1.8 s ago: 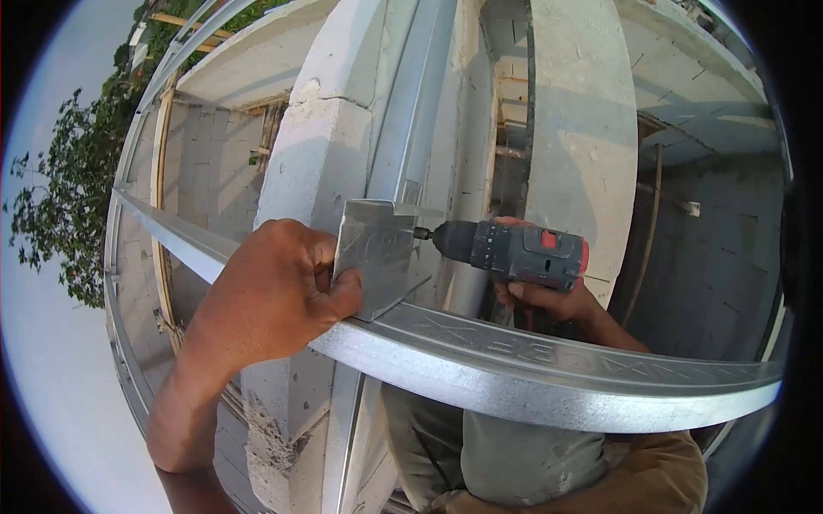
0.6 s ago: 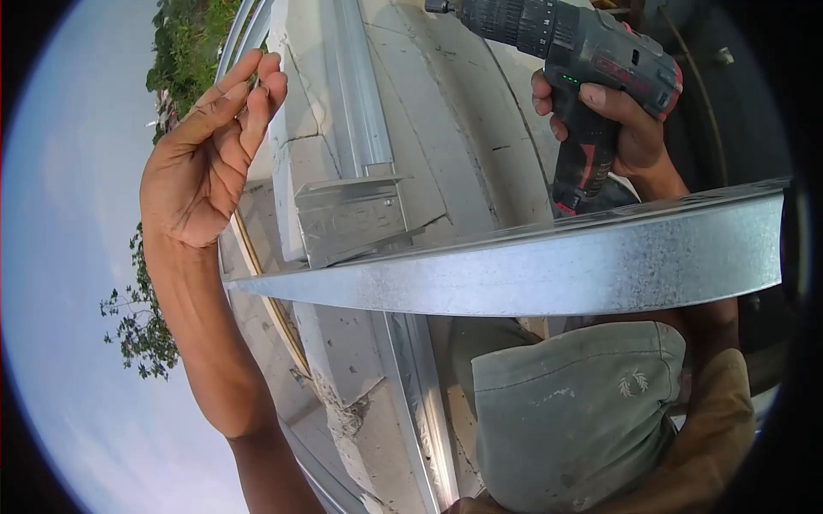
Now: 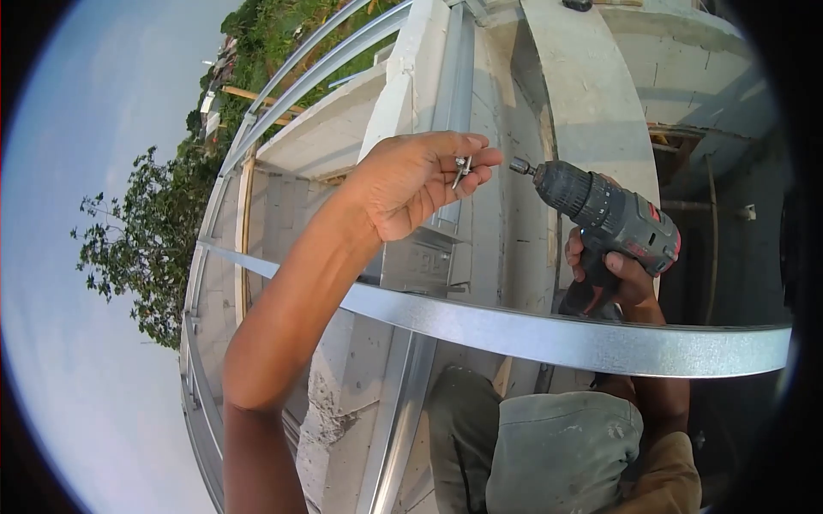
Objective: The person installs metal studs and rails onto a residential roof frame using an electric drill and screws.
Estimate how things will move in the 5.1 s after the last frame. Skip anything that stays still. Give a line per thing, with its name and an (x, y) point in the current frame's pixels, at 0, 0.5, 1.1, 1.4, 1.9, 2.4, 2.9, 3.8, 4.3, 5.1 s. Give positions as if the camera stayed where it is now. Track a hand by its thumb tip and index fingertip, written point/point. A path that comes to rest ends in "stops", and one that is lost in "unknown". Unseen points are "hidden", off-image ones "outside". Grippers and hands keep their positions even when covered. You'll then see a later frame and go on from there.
grey and red cordless drill: (611, 229) (590, 207) (586, 201) (587, 201) (596, 198) (603, 214) (613, 212) (598, 231) (601, 214) (609, 227)
small bunch of screws: (460, 171) (445, 172) (453, 159) (452, 164) (453, 149) (433, 140) (474, 165) (465, 189) (472, 191) (331, 226)
silver hex-head screw: hidden hidden hidden hidden hidden hidden (486, 135) (470, 144) (480, 140) (499, 165)
left hand: (467, 144)/(480, 144) (437, 135)/(451, 137) (446, 135)/(450, 129) (453, 130)/(456, 131) (456, 119)/(463, 117) (440, 109)/(447, 105) (480, 119)/(478, 116) (484, 139)/(466, 128) (488, 132)/(480, 129) (328, 201)/(340, 197)
right hand: (616, 253)/(585, 193) (589, 241)/(568, 158) (583, 233)/(565, 150) (583, 234)/(566, 153) (592, 225)/(572, 157) (594, 240)/(584, 182) (605, 242)/(596, 165) (585, 255)/(575, 177) (598, 241)/(578, 167) (614, 254)/(574, 216)

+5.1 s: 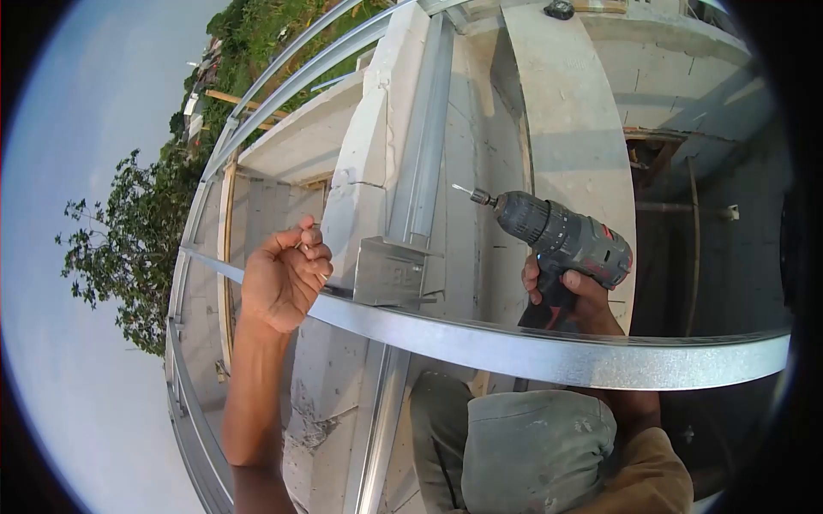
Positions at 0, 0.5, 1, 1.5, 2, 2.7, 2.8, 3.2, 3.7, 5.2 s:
grey and red cordless drill: (568, 247) (525, 280) (512, 293) (494, 288) (501, 281) (490, 290) (489, 288) (488, 289) (489, 285) (481, 283)
silver hex-head screw: (462, 189) (416, 260) (408, 278) (401, 280) (408, 271) (402, 283) stops
left hand: (302, 225)/(313, 222) (318, 272)/(300, 272) (327, 276)/(305, 289) (318, 255)/(312, 264) (375, 267)/(344, 289) (372, 282)/(344, 305) (371, 283)/(345, 305) (367, 282)/(348, 303) (363, 287)/(344, 302) (361, 290)/(338, 302)
right hand: (571, 273)/(535, 235) (521, 316)/(508, 251) (516, 325)/(494, 263) (496, 321)/(473, 267) (502, 313)/(483, 256) (496, 323)/(473, 269) (496, 323)/(472, 269) (495, 324)/(470, 271) (491, 318)/(469, 270) (491, 316)/(461, 265)

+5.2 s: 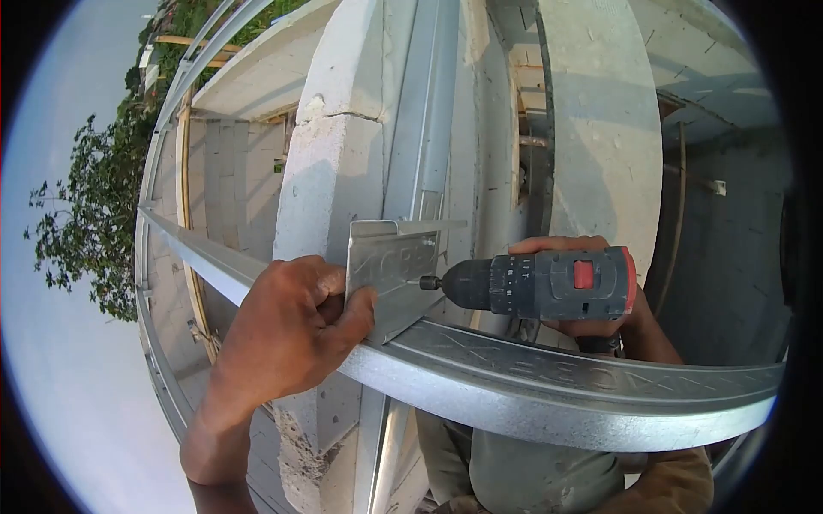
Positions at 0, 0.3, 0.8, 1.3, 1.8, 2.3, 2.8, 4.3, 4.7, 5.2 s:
silver hex-head screw: (413, 281) (414, 283) (418, 283) (421, 285) (426, 287) (427, 284) (430, 278) (427, 278) (421, 279) hidden
left hand: (362, 302)/(326, 325) (370, 303)/(331, 334) (371, 308)/(327, 337) (367, 305)/(322, 339) (375, 303)/(324, 339) (373, 305)/(335, 339) (381, 303)/(333, 332) (399, 240)/(401, 228) (384, 241)/(390, 232) (388, 241)/(377, 237)
right hand: (557, 330)/(517, 254) (568, 336)/(518, 254) (566, 326)/(520, 252) (574, 333)/(520, 258) (579, 329)/(523, 249) (569, 328)/(532, 257) (560, 325)/(528, 257) (552, 325)/(554, 250) (539, 342)/(528, 259) (542, 339)/(525, 261)

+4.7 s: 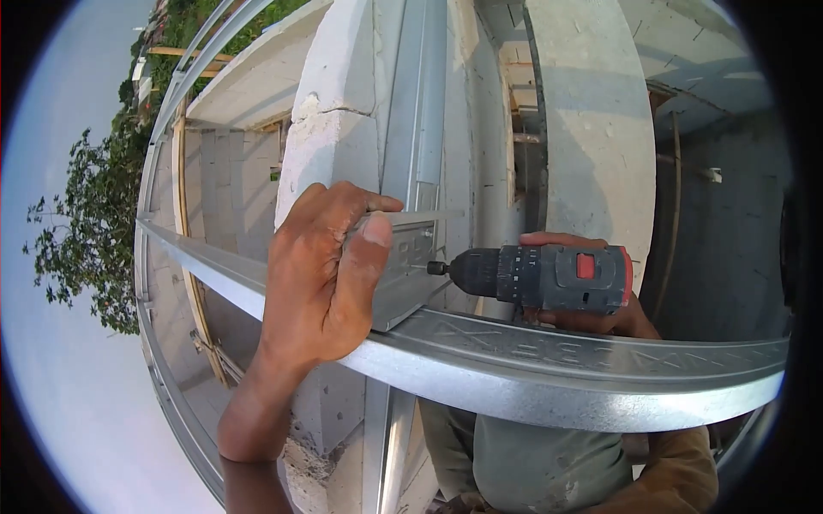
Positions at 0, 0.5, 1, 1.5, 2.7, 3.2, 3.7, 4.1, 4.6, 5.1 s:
grey and red cordless drill: (549, 278) (551, 278) (550, 279) (551, 275) (546, 271) (548, 273) (544, 276) (532, 274) (538, 275) (666, 292)
left hand: (380, 222)/(386, 217) (384, 222)/(373, 223) (379, 220)/(375, 221) (378, 219)/(375, 219) (373, 210)/(376, 212) (378, 208)/(376, 215) (380, 209)/(378, 215) (376, 206)/(377, 214) (388, 213)/(390, 219) (371, 252)/(330, 287)
right hand: (541, 326)/(525, 243) (544, 323)/(522, 245) (541, 319)/(521, 246) (545, 315)/(521, 243) (545, 313)/(517, 239) (545, 314)/(518, 241) (537, 295)/(514, 236) (524, 305)/(506, 231) (556, 317)/(519, 246) (661, 323)/(669, 249)

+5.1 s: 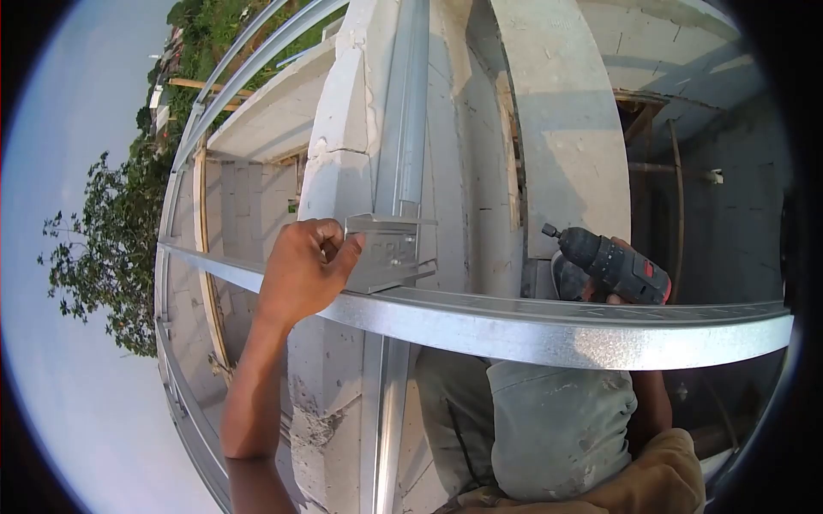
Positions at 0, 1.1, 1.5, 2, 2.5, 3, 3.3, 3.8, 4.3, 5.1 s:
grey and red cordless drill: (611, 270) (678, 400) (707, 458) hidden outside hidden outside outside stops
small bunch of screws: hidden (405, 505) (441, 468) hidden hidden hidden hidden hidden hidden hidden
left hand: (357, 241)/(330, 263) (376, 478)/(378, 463) (425, 455)/(442, 448) (195, 421)/(210, 284) (334, 415)/(357, 389) (409, 458)/(424, 457) outside (344, 512)/(395, 511) (358, 512)/(398, 509) (344, 494)/(384, 512)
right hand: (606, 296)/(612, 234) (668, 416)/(681, 388) (685, 486)/(704, 447) unknown

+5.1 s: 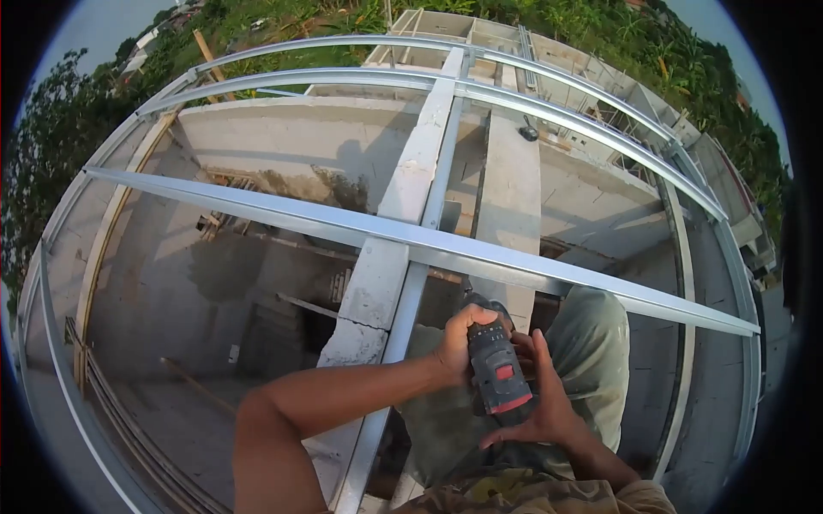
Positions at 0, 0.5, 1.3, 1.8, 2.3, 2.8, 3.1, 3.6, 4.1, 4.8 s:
grey and red cordless drill: (496, 364) (513, 336) (577, 337) (590, 306) (566, 353) (567, 371) (564, 363) (593, 332) (482, 344) (430, 354)
left hand: (485, 313)/(503, 333) (475, 291)/(497, 299) (456, 288)/(464, 288) (326, 398)/(310, 380) (339, 400)/(326, 385) (342, 398)/(332, 385) (336, 399)/(329, 386) (318, 386)/(324, 379) (300, 302)/(306, 291) (337, 270)/(360, 262)
right hand: (489, 434)/(541, 331) (517, 355)/(510, 318) (600, 350)/(557, 324) (610, 313)/(576, 306) (590, 333)/(557, 322) (593, 347)/(562, 331) (590, 350)/(559, 332) (607, 344)/(577, 324) (488, 368)/(462, 336) (412, 377)/(437, 317)

